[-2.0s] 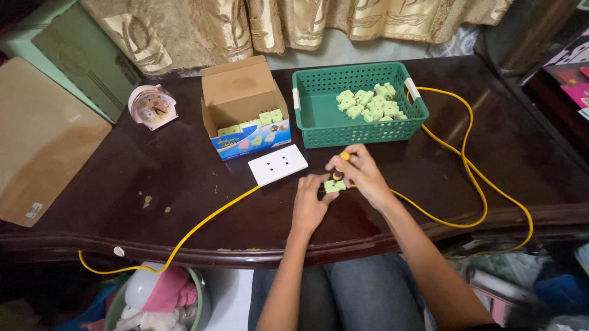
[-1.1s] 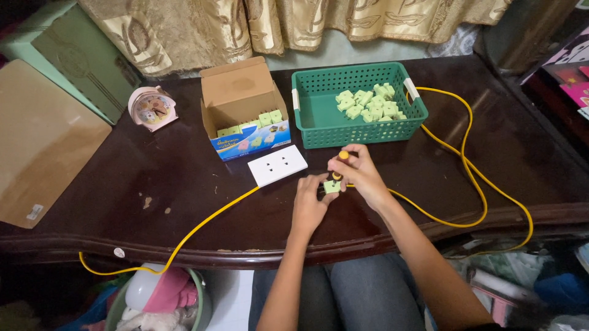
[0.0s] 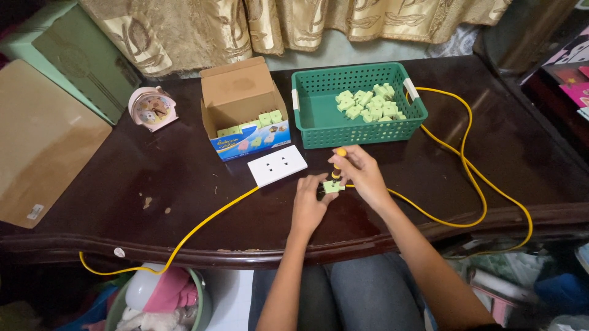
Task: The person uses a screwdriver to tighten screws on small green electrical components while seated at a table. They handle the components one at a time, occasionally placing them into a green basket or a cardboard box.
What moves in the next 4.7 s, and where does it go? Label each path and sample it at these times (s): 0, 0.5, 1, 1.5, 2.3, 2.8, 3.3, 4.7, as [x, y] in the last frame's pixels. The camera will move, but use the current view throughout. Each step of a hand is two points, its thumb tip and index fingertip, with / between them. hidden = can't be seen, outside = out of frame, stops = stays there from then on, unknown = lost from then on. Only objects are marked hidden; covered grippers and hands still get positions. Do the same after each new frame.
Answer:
yellow and maroon screwdriver: [338, 166] [350, 159] [348, 162] [377, 159] [372, 167] stops
green plug base half: [333, 188] [336, 194] [337, 201] [337, 201] [334, 199] stops
left hand: [338, 197]/[328, 175] [339, 201]/[313, 165] [352, 204]/[327, 176] [350, 210]/[328, 177] [340, 206]/[330, 193] [334, 198]/[326, 191] [326, 186]/[330, 182] [323, 193]/[324, 188]
right hand: [334, 158]/[334, 150] [355, 141]/[352, 139] [351, 150]/[352, 150] [380, 163]/[387, 154] [360, 182]/[363, 176] [344, 195]/[348, 193] [343, 195]/[348, 199] [348, 190]/[352, 191]

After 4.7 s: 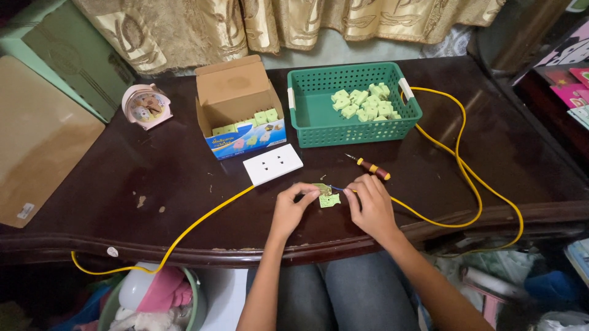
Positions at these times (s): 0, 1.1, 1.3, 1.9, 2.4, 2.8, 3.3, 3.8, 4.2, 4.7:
yellow and maroon screwdriver: [371, 167] [366, 165] [358, 168] [343, 184] [343, 188] [343, 187] [345, 189] [343, 183] [344, 190] [341, 184]
metal plug pin: hidden [308, 187] [307, 188] [309, 172] [317, 176] stops
left hand: [320, 193]/[321, 188] [303, 191]/[303, 191] [301, 191]/[301, 192] [307, 178]/[306, 173] [317, 182]/[314, 173] [317, 182]/[315, 173] [320, 185]/[317, 177] stops
right hand: [345, 189]/[349, 191] [361, 169]/[369, 166] [353, 172]/[357, 169] [335, 188]/[338, 180] [335, 193]/[342, 183] [334, 192]/[341, 183] [336, 194]/[345, 178] [337, 186]/[337, 180] [335, 194]/[344, 182] [334, 187]/[335, 179]

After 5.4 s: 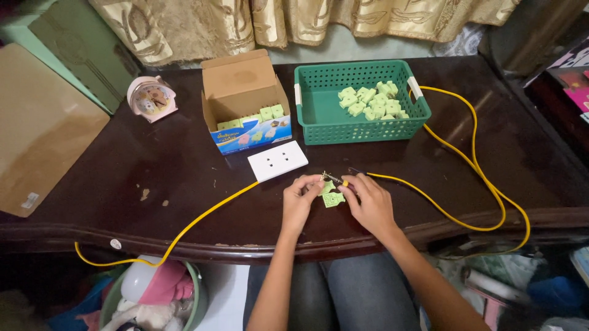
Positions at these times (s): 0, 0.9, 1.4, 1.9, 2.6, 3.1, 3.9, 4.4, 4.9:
metal plug pin: [323, 176] [325, 177] [326, 178] [325, 177] [325, 178] [320, 178] [324, 195] stops
left hand: [325, 185]/[324, 178] [326, 185]/[325, 178] [326, 187]/[325, 179] [326, 186]/[325, 179] [325, 186]/[324, 180] [318, 184]/[319, 179] [320, 199]/[325, 199] [307, 192]/[308, 189] [308, 191]/[304, 193]

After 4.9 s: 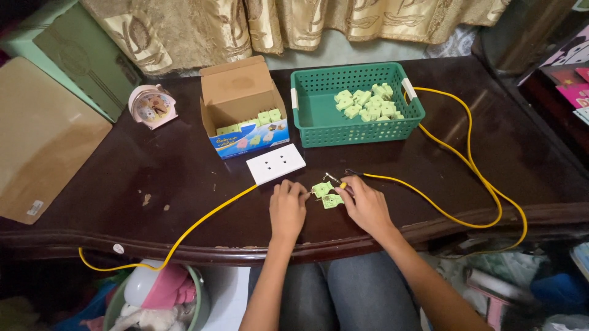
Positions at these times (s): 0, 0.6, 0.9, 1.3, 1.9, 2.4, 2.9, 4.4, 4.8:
metal plug pin: [309, 192] [316, 175] [321, 176] stops
left hand: [308, 195]/[304, 197] [316, 180]/[312, 171] [322, 182]/[318, 174] [321, 184]/[319, 176] [322, 185]/[320, 178] stops

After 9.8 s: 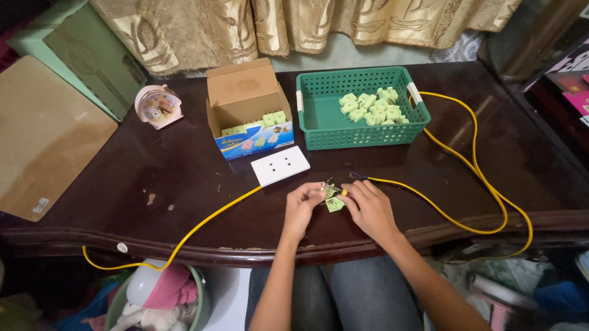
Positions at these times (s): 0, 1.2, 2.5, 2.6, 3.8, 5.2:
yellow and maroon screwdriver: [347, 193] [351, 193] [354, 187] [354, 188] hidden [360, 197]
left hand: [327, 193]/[327, 184] [326, 190]/[328, 185] [332, 212]/[331, 209] [333, 212]/[330, 211] [327, 210]/[322, 198] [311, 192]/[315, 182]
right hand: [338, 195]/[340, 187] [344, 194]/[346, 192] [346, 191]/[355, 185] [345, 192]/[354, 185] [336, 201]/[337, 196] [331, 206]/[331, 197]

